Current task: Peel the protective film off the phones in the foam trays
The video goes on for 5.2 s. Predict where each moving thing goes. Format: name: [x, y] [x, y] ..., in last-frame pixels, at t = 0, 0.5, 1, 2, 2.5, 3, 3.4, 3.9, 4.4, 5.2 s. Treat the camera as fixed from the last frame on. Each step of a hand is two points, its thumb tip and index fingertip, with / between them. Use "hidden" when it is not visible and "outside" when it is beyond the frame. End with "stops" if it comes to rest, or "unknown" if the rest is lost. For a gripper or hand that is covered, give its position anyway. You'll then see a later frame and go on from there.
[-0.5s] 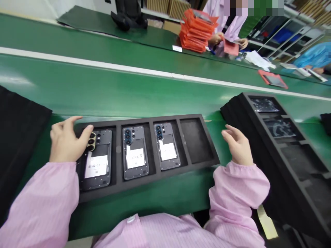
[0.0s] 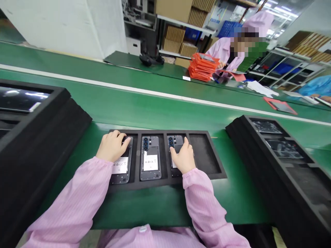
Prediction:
phone with gold camera rings: [122, 161] [114, 161] [118, 159] [147, 156] [155, 155] [165, 172] [142, 128] [147, 135] [152, 165] [148, 170]
phone with blue camera rings: [151, 158] [151, 158] [150, 158] [154, 150] [160, 152] [171, 167] [148, 125] [153, 132] [160, 163] [156, 172]
phone with blue camera rings: [176, 154] [153, 152] [151, 152] [159, 149] [165, 157] [177, 171] [151, 124] [155, 131] [163, 165] [162, 168]
left hand: [130, 138]/[128, 138] [108, 132]/[119, 134] [109, 129]/[129, 129] [152, 122]/[155, 122] [158, 140]/[149, 119] [172, 181]/[186, 157] [161, 123]/[127, 96] [168, 136]/[134, 102] [165, 183]/[152, 147] [165, 195]/[134, 140]
right hand: [172, 148]/[185, 139] [146, 152]/[163, 131] [142, 151]/[161, 133] [146, 151]/[163, 122] [151, 155]/[155, 132] [164, 140]/[154, 153] [136, 172]/[136, 165] [134, 191]/[131, 193] [155, 188]/[173, 146] [151, 180]/[155, 147]

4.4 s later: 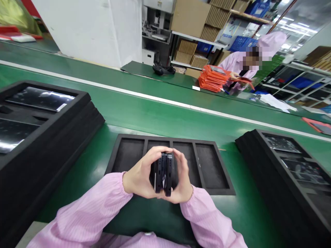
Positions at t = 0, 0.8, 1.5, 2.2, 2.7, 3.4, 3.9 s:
phone with gold camera rings: [158, 173] [153, 177] [156, 178] [157, 175] [155, 181] [153, 186] [156, 190]
phone with blue camera rings: [163, 171] [158, 178] [161, 180] [162, 176] [159, 183] [158, 189] [160, 193]
phone with blue camera rings: [169, 174] [167, 177] [165, 179] [166, 175] [164, 182] [163, 186] [165, 191]
left hand: [169, 193]/[161, 155] [168, 206]/[144, 147] [172, 201]/[168, 154] [171, 199]/[167, 152] [170, 212]/[166, 156] [168, 226]/[164, 159] [172, 228]/[168, 164]
right hand: [158, 197]/[179, 155] [154, 187]/[161, 154] [153, 185]/[160, 154] [153, 185]/[159, 155] [152, 191]/[160, 157] [151, 197]/[161, 162] [152, 192]/[161, 162]

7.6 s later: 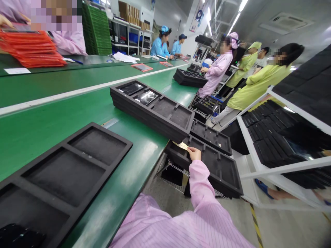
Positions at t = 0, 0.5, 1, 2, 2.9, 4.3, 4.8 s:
phone with blue camera rings: hidden hidden outside outside outside [217, 165] hidden
right hand: [188, 146]/[188, 147] [196, 143]/[196, 144] [117, 157]/[116, 159] outside outside [217, 156]/[220, 158] unknown

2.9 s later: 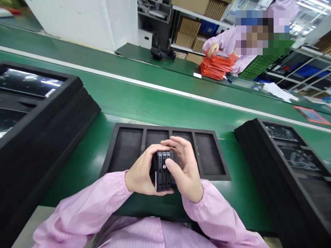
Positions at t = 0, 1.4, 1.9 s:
phone with blue camera rings: [169, 171] outside hidden
right hand: [168, 161]/[172, 139] outside unknown

